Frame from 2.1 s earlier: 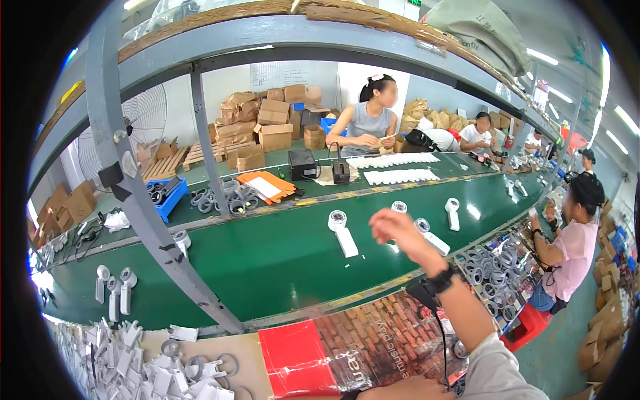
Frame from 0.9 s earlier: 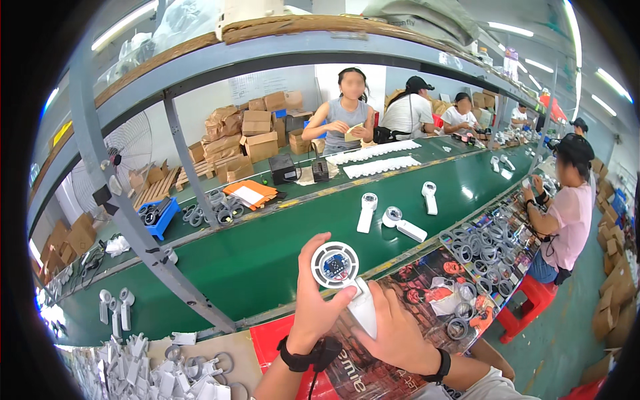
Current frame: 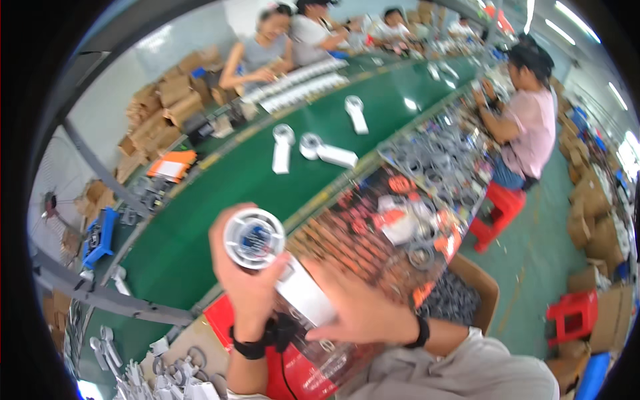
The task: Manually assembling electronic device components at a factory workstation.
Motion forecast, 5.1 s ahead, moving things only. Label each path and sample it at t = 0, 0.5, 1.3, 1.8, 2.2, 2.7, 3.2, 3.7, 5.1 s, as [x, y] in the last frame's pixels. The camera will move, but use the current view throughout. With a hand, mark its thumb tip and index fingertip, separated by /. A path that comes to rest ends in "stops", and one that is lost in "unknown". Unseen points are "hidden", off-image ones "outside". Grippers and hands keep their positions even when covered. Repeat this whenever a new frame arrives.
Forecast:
white handheld fan: [280, 266] [279, 266] [277, 283] [216, 239] [201, 227] [213, 222] [246, 219] [232, 226] [169, 227]
white handheld fan: [282, 148] [282, 148] [282, 148] [282, 148] [282, 148] [282, 148] [282, 148] [282, 148] [265, 237]
gray ring cover: [423, 217] [423, 214] [394, 177] [203, 199] [198, 202] [215, 194] [249, 213] [202, 205] [157, 219]
left hand: [284, 252]/[242, 212] [283, 257]/[244, 210] [274, 268]/[245, 230] [238, 235]/[194, 204] [246, 246]/[189, 205] [255, 239]/[195, 206] [268, 231]/[249, 200] [209, 214]/[198, 205] [260, 220]/[234, 186]
right hand: [312, 311]/[311, 253] [434, 212]/[416, 198] [398, 199]/[395, 189] [256, 251]/[262, 163] [255, 270]/[252, 189] [251, 270]/[239, 191] [258, 233]/[238, 188] [241, 226]/[237, 233] [402, 232]/[384, 205]

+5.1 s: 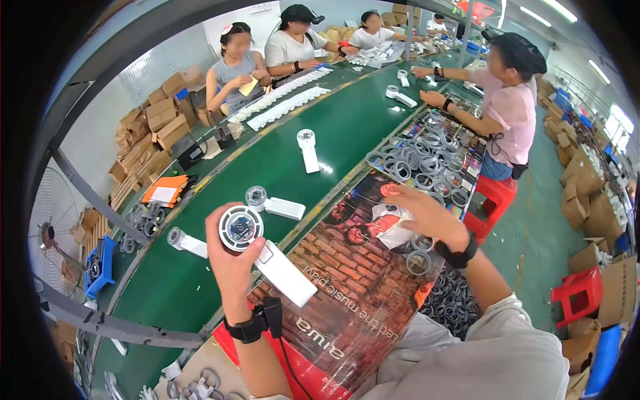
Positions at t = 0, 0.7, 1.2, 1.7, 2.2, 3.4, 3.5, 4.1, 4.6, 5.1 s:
white handheld fan: [264, 253] [280, 254] [239, 250] [243, 243] [240, 242] [257, 233] [233, 243] [213, 273] [178, 274] [178, 274]
white handheld fan: [308, 150] [308, 150] [308, 150] [308, 150] [308, 150] [308, 150] [308, 150] [308, 150] [308, 150] [260, 180]
gray ring cover: [422, 242] [295, 236] [247, 222] [241, 221] [238, 219] [233, 219] [203, 230] [201, 263] [183, 265] [165, 267]
left hand: [259, 238]/[229, 207] [276, 248]/[226, 219] [238, 245]/[189, 229] [258, 249]/[204, 222] [262, 243]/[206, 228] [251, 241]/[217, 216] [214, 243]/[189, 226] [167, 263]/[144, 250] [196, 259]/[179, 247] [226, 251]/[207, 236]
right hand: [397, 234]/[377, 211] [328, 274]/[319, 197] [270, 258]/[265, 205] [269, 266]/[263, 207] [266, 268]/[264, 206] [251, 231]/[241, 229] [243, 252]/[232, 247] [229, 289]/[223, 279] [257, 259]/[252, 237] [283, 207]/[279, 196]

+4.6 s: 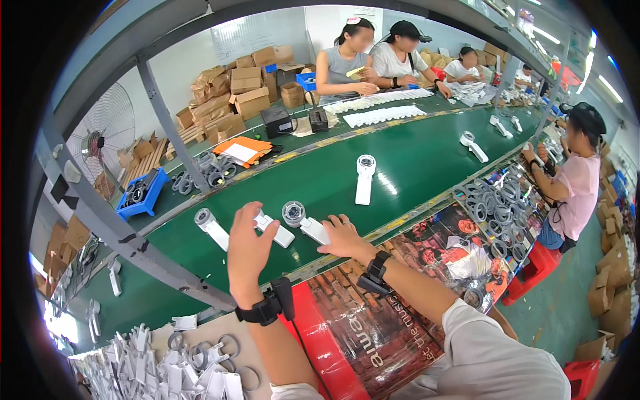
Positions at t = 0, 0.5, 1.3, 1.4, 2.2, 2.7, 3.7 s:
white handheld fan: [365, 179] [364, 174] [383, 241] [384, 241] [403, 286] [366, 219] [388, 214]
gray ring cover: [265, 226] [245, 221] stops
gray ring cover: [472, 298] [472, 298] [472, 298] [472, 298] [460, 228] [407, 220] [381, 222]
left hand: [275, 225]/[260, 207] [309, 229]/[293, 207] [374, 218]/[347, 185] [375, 218]/[348, 185] [394, 281]/[358, 225] [368, 237]/[320, 187] [377, 234]/[359, 193]
right hand: [321, 247]/[324, 225] [361, 208]/[361, 196] [481, 293]/[474, 261] [478, 300]/[471, 269] [440, 280]/[462, 195] [392, 259]/[420, 207] [383, 252]/[390, 203]

